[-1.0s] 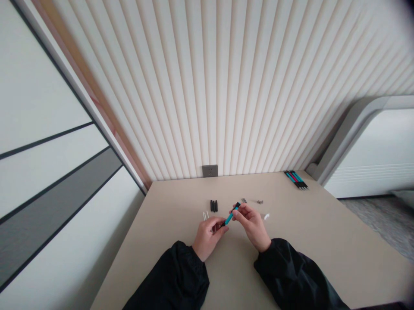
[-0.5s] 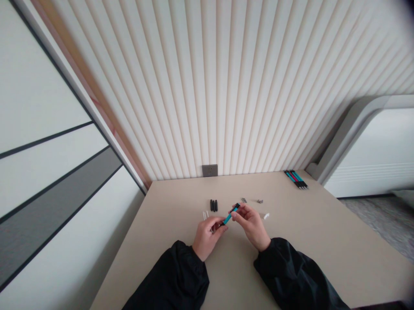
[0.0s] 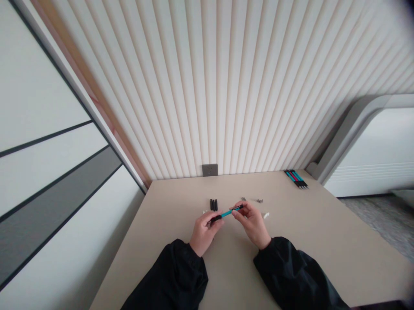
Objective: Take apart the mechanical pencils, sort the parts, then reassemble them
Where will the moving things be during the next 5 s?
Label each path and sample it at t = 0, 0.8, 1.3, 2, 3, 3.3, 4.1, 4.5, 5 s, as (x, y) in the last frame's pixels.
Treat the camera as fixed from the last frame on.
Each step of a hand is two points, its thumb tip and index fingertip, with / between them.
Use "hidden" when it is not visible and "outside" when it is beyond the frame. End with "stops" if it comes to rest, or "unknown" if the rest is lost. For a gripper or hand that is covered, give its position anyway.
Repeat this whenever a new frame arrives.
left hand: (223, 221)/(223, 213) (216, 214)/(214, 212) (215, 213)/(215, 207) (210, 210)/(211, 206) (209, 210)/(212, 219) (212, 212)/(213, 208) (210, 211)/(212, 219) (213, 212)/(214, 210) (211, 210)/(213, 220)
right hand: (233, 213)/(235, 208) (235, 213)/(234, 213) (237, 209)/(236, 221) (235, 212)/(234, 217) (238, 210)/(238, 222) (238, 209)/(238, 217) (236, 212)/(234, 214) (238, 209)/(237, 214) (239, 212)/(237, 210)

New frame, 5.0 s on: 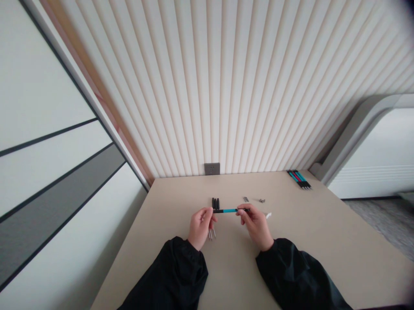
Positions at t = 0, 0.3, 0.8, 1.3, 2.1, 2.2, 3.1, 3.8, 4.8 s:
teal mechanical pencil barrel: (232, 210) (232, 211) (231, 210) (231, 211) (243, 206) (249, 207) (237, 214) (230, 216) (230, 216)
black pencil grip section with inner tube: (219, 211) (218, 211) (217, 210) (217, 210) (230, 215) (243, 221) (226, 224) (217, 219) (215, 218)
left hand: (212, 209)/(214, 218) (213, 210)/(214, 213) (212, 210)/(213, 208) (211, 210)/(213, 209) (221, 217)/(223, 218) (217, 214)/(221, 217) (228, 229)/(228, 223) (217, 218)/(218, 222) (219, 222)/(218, 216)
right hand: (240, 211)/(238, 209) (239, 210)/(237, 210) (238, 212)/(236, 209) (238, 212)/(234, 211) (249, 203)/(244, 202) (254, 200)/(249, 200) (248, 203)/(242, 209) (235, 215)/(231, 216) (235, 215)/(230, 214)

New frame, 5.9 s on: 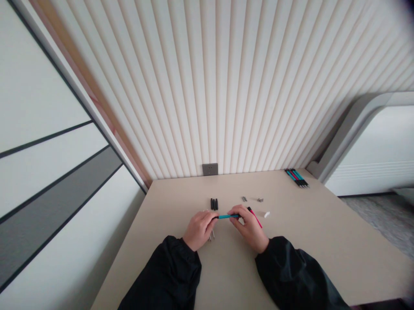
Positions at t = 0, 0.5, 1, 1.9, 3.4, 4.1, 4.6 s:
teal mechanical pencil barrel: (228, 216) (237, 209) (275, 199) hidden (233, 212) (227, 212) (221, 219)
right hand: (231, 218)/(228, 215) (240, 209)/(241, 199) (270, 199)/(268, 191) (267, 216)/(263, 214) (238, 202)/(235, 208) (234, 205)/(233, 208) (222, 220)/(218, 221)

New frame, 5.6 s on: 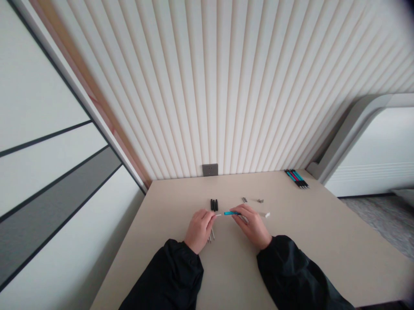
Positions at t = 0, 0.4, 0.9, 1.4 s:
left hand: (215, 217)/(216, 219) (216, 219)/(218, 218) (215, 222)/(223, 213) (216, 219)/(216, 218)

